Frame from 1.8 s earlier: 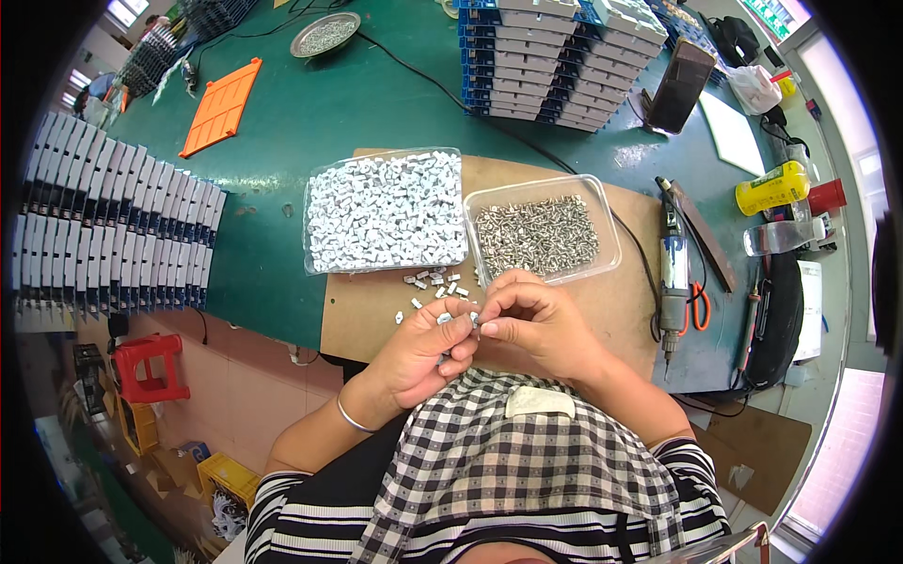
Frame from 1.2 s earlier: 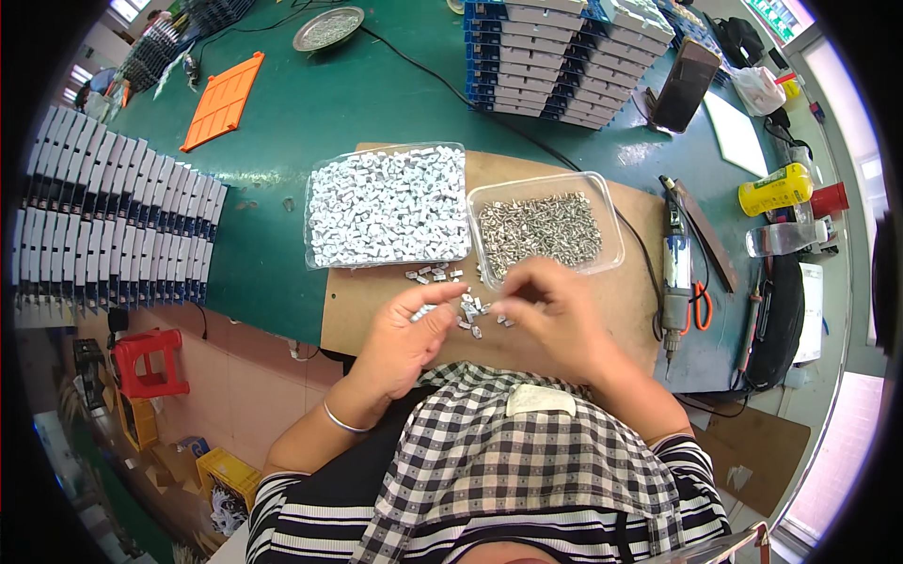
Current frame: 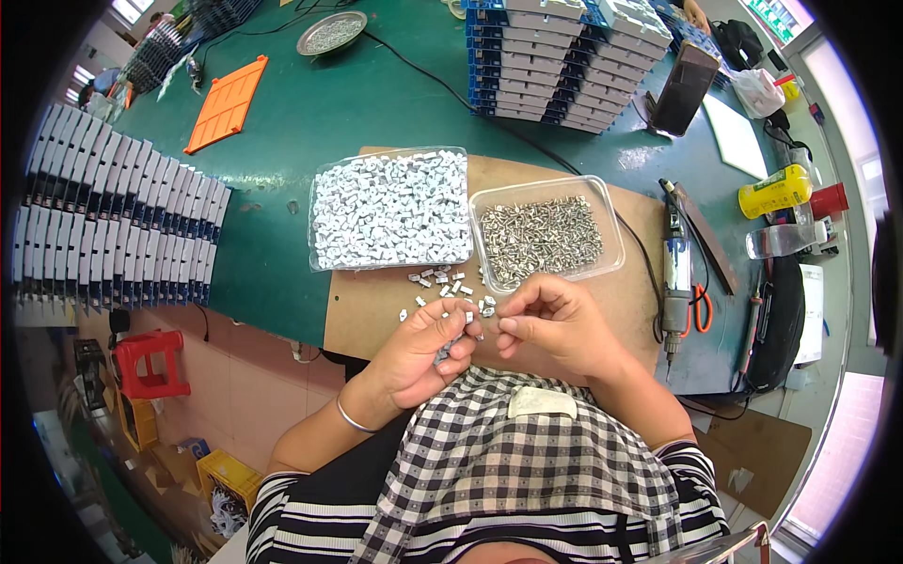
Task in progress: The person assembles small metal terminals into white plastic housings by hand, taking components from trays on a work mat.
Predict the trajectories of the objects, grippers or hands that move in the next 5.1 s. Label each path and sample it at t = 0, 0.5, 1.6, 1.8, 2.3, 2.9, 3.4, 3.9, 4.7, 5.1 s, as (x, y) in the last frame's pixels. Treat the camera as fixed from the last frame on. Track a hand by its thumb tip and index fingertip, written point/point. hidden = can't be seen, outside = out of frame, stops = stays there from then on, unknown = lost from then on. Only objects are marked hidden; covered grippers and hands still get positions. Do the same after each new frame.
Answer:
handful of white plastic housings: (444, 350) (452, 340) (436, 318) (402, 320) (445, 359) (452, 350) (447, 331) (447, 332) (444, 324) (418, 339)
small metal terminal: (495, 320) (472, 314) hidden hidden hidden hidden hidden hidden hidden hidden
left hand: (458, 311)/(472, 310) (451, 299)/(465, 312) (454, 312)/(463, 316) (398, 278)/(423, 274) (459, 321)/(473, 310) (464, 313)/(480, 303) (469, 326)/(475, 320) (471, 329)/(477, 327) (462, 321)/(467, 310) (433, 307)/(436, 304)
right hand: (504, 320)/(502, 312) (482, 323)/(478, 315) (473, 329)/(473, 313) (484, 320)/(471, 297) (535, 236)/(535, 227) (495, 335)/(503, 323) (487, 338)/(497, 329) (482, 340)/(494, 330) (481, 325)/(483, 313) (474, 333)/(470, 311)

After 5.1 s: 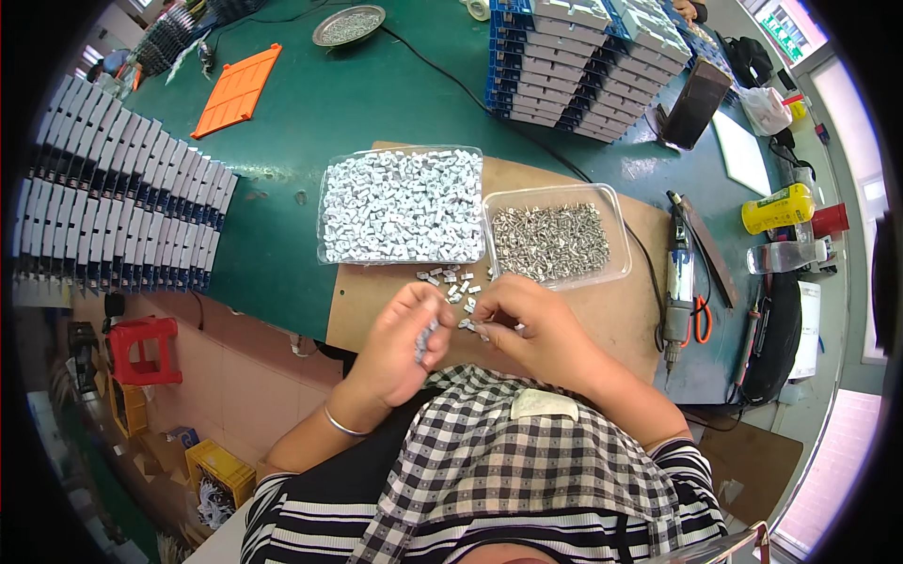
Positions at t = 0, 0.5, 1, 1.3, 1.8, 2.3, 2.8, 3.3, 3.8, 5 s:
handful of white plastic housings: (425, 337) (452, 346) (452, 350) (456, 349) (459, 350) (454, 363) (457, 367) (427, 337) (457, 352) (454, 358)
white plastic housing: hidden hidden (472, 330) (477, 320) (481, 315) (479, 329) (478, 340) (494, 300) hidden hidden
small metal terminal: hidden hidden (537, 283) (502, 320) (483, 323) hidden hidden hidden hidden hidden
left hand: (442, 306)/(444, 303) (451, 298)/(475, 313) (468, 316)/(482, 302) (469, 309)/(479, 304) (471, 312)/(481, 303) (474, 332)/(479, 327) (466, 326)/(489, 337) (434, 292)/(452, 287) (473, 309)/(499, 308) (477, 315)/(498, 322)
right hand: (482, 334)/(479, 311) (545, 251)/(544, 236) (551, 279)/(545, 270) (508, 325)/(511, 312) (490, 331)/(494, 322) (488, 343)/(490, 328) (483, 352)/(483, 330) (504, 314)/(500, 289) (542, 243)/(543, 234) (493, 334)/(496, 320)

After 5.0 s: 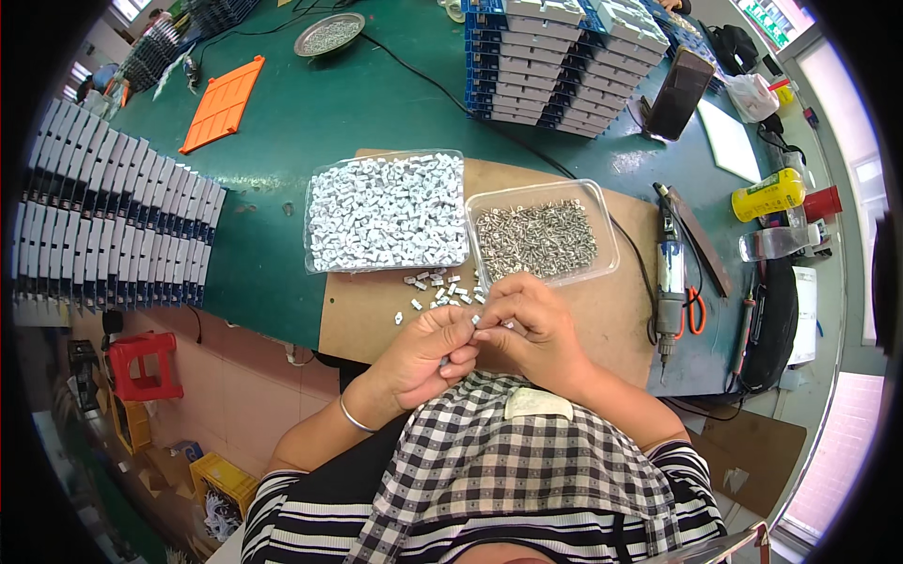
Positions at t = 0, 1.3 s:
left hand: (465, 317)/(487, 323) (451, 314)/(474, 306)
right hand: (482, 335)/(485, 322) (540, 228)/(545, 221)

